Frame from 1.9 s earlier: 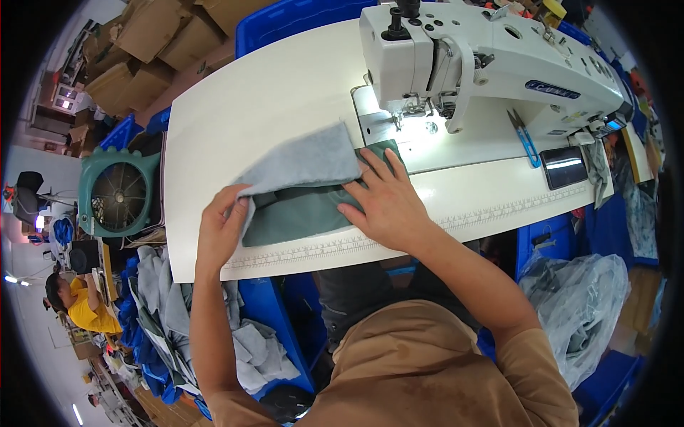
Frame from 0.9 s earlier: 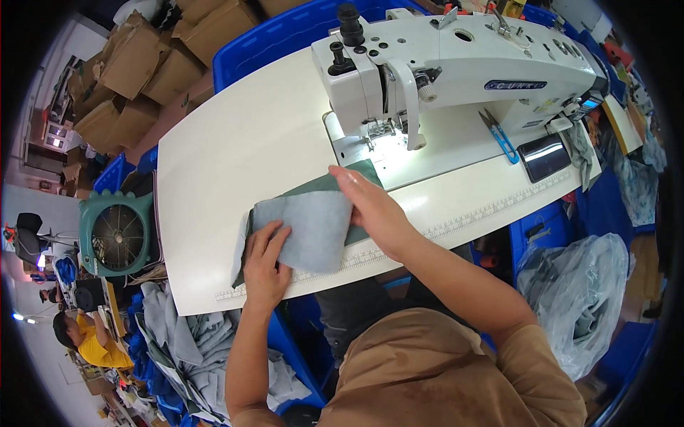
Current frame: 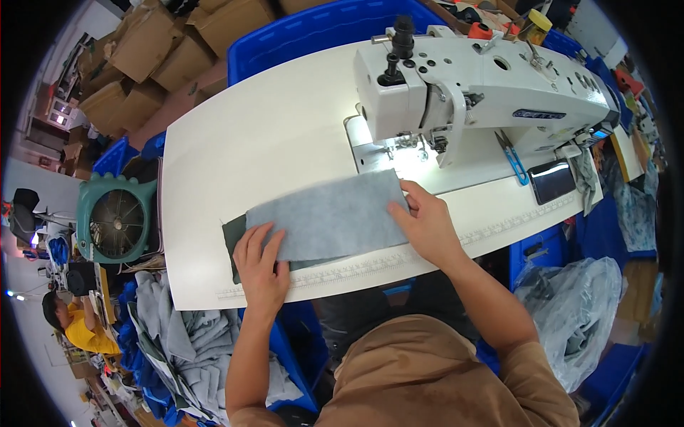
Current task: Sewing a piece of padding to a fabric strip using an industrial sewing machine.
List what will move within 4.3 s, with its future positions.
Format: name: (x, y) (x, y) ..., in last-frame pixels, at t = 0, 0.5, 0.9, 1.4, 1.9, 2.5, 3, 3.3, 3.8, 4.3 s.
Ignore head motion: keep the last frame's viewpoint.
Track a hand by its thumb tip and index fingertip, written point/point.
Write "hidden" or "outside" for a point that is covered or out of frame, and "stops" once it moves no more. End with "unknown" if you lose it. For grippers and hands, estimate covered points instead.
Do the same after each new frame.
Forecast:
light grey padding piece: (326, 218) (331, 223) (331, 220) (338, 236) (351, 245) (299, 227) stops
green fabric strip: (233, 237) (282, 267) (383, 177) (243, 237) (250, 252) (243, 235) stops
left hand: (276, 263)/(282, 233) (257, 244)/(240, 214) (269, 226)/(259, 196) (372, 192)/(367, 183) (373, 209)/(386, 192) (365, 216)/(388, 197) (367, 215)/(387, 198) (371, 217)/(381, 204) stops
right hand: (392, 205)/(393, 185) (405, 218)/(398, 189) (392, 222)/(385, 204) (390, 225)/(384, 205) (400, 234)/(392, 219) (403, 240)/(395, 214) (403, 242)/(397, 220) (403, 245)/(395, 214) (402, 241)/(396, 216) (403, 238)/(398, 213)

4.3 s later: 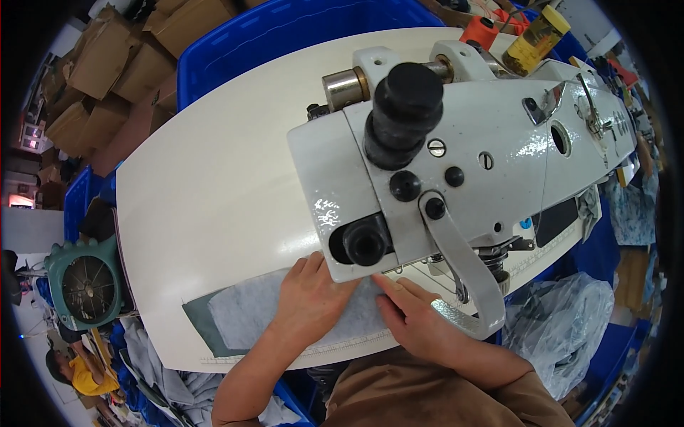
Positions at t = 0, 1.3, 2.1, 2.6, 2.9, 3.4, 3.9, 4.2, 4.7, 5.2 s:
green fabric strip: (203, 323) (207, 327) (211, 333) (221, 317) (213, 328) (224, 299) (223, 299) (218, 332) (223, 300) (217, 336)
left hand: (344, 287)/(357, 269) (337, 275)/(361, 250) (339, 275)/(364, 249) (340, 269)/(355, 250) (341, 278)/(357, 261) (342, 280)/(352, 268) (343, 280)/(352, 270) (343, 277)/(359, 258) stops
right hand: (381, 303)/(373, 276) (387, 310)/(379, 290) (382, 290)/(373, 267) (387, 295)/(375, 268) (386, 294)/(372, 268) (380, 287)/(372, 261) (388, 294)/(374, 262) stops

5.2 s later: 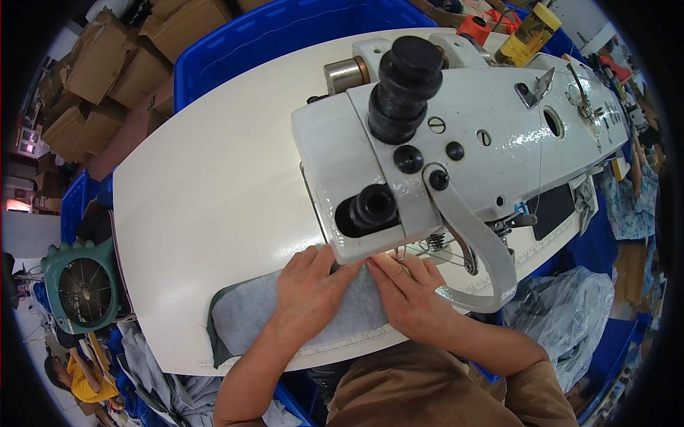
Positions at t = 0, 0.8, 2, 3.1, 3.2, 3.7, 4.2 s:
light grey padding piece: (267, 299) (267, 301) (266, 303) (270, 285) (270, 280) (268, 269) (267, 265)
green fabric strip: (216, 336) (201, 326) (228, 297) (200, 305) (198, 299) (196, 288) (195, 283)
left hand: (344, 277)/(359, 256) (343, 280)/(353, 266) (343, 271)/(348, 255) (350, 230)/(342, 230) (352, 224)/(343, 222) (352, 219)/(341, 212) (349, 215)/(346, 206)
right hand: (388, 289)/(373, 262) (387, 291)/(375, 261) (386, 286)/(375, 262) (383, 266)/(373, 240) (383, 263)/(372, 235) (383, 257)/(372, 224) (383, 254)/(372, 220)

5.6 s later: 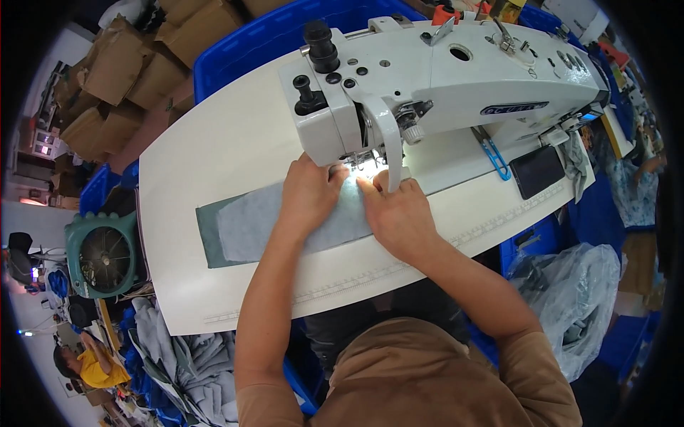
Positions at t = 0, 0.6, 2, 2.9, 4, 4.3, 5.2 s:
light grey padding piece: (269, 219) (270, 218) (291, 214) (293, 211) (296, 209) (295, 210) (286, 166)
green fabric strip: (208, 235) (211, 234) (209, 243) (208, 239) (228, 264) (213, 240) (239, 192)
left hand: (342, 172)/(335, 170) (340, 183)/(334, 167) (356, 234)/(363, 219) (358, 236)/(363, 226) (362, 235)/(365, 226) (359, 238)/(362, 227) (345, 194)/(349, 185)
right hand: (375, 203)/(375, 198) (371, 197)/(363, 179) (381, 228)/(381, 224) (383, 233)/(381, 224) (383, 233)/(380, 227) (382, 241)/(377, 229) (370, 199)/(371, 190)

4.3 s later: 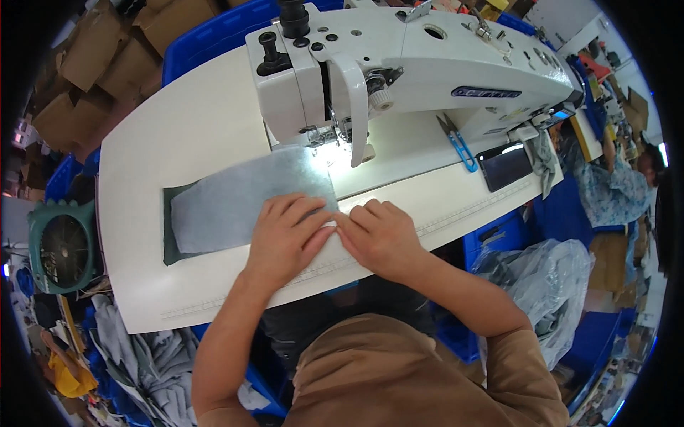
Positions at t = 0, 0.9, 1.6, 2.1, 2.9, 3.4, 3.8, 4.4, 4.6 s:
light grey padding piece: (254, 196) (248, 150) (231, 146) (204, 162) (225, 228) (216, 233) (330, 274) (464, 181) hidden
green fabric strip: (169, 226) (198, 177) (193, 179) (157, 197) (146, 251) (192, 288) (256, 247) (343, 221) (347, 222)
left hand: (320, 227)/(324, 216) (307, 182)/(311, 172) (301, 161)/(302, 154) (280, 143)/(279, 125) (174, 260)/(145, 251) (157, 251)/(140, 231) (280, 284)/(262, 219) (256, 225)/(251, 200) (258, 225)/(254, 201)
right hand: (344, 231)/(339, 218) (332, 187)/(334, 178) (350, 167)/(355, 162) (350, 163)/(355, 157) (346, 157)/(356, 154) (327, 200)/(326, 178) (322, 281)/(342, 222) (447, 195)/(465, 165) (452, 212)/(471, 175)

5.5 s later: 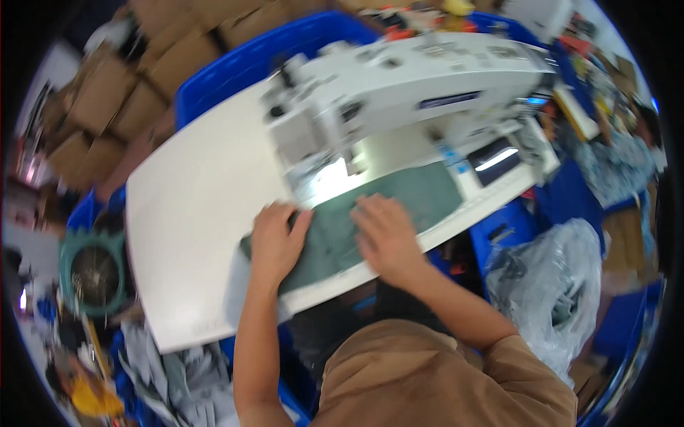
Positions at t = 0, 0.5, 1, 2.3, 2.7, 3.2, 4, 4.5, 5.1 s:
green fabric strip: (344, 227) (365, 208) (368, 202) (349, 209) (350, 208) (343, 218) (352, 213) (351, 212) (357, 214)
left hand: (302, 215)/(292, 220) (303, 213)/(299, 217) (292, 222)/(289, 220) (290, 210)/(291, 200) (291, 210)/(291, 200) (294, 212)/(294, 201) (301, 213)/(301, 204) stops
right hand: (357, 241)/(353, 216) (340, 244)/(338, 218) (336, 243)/(334, 218) (321, 268)/(313, 248) (321, 268)/(314, 249) (319, 273)/(316, 265) (305, 257)/(302, 248) (298, 256)/(297, 248) (319, 274)/(318, 269)

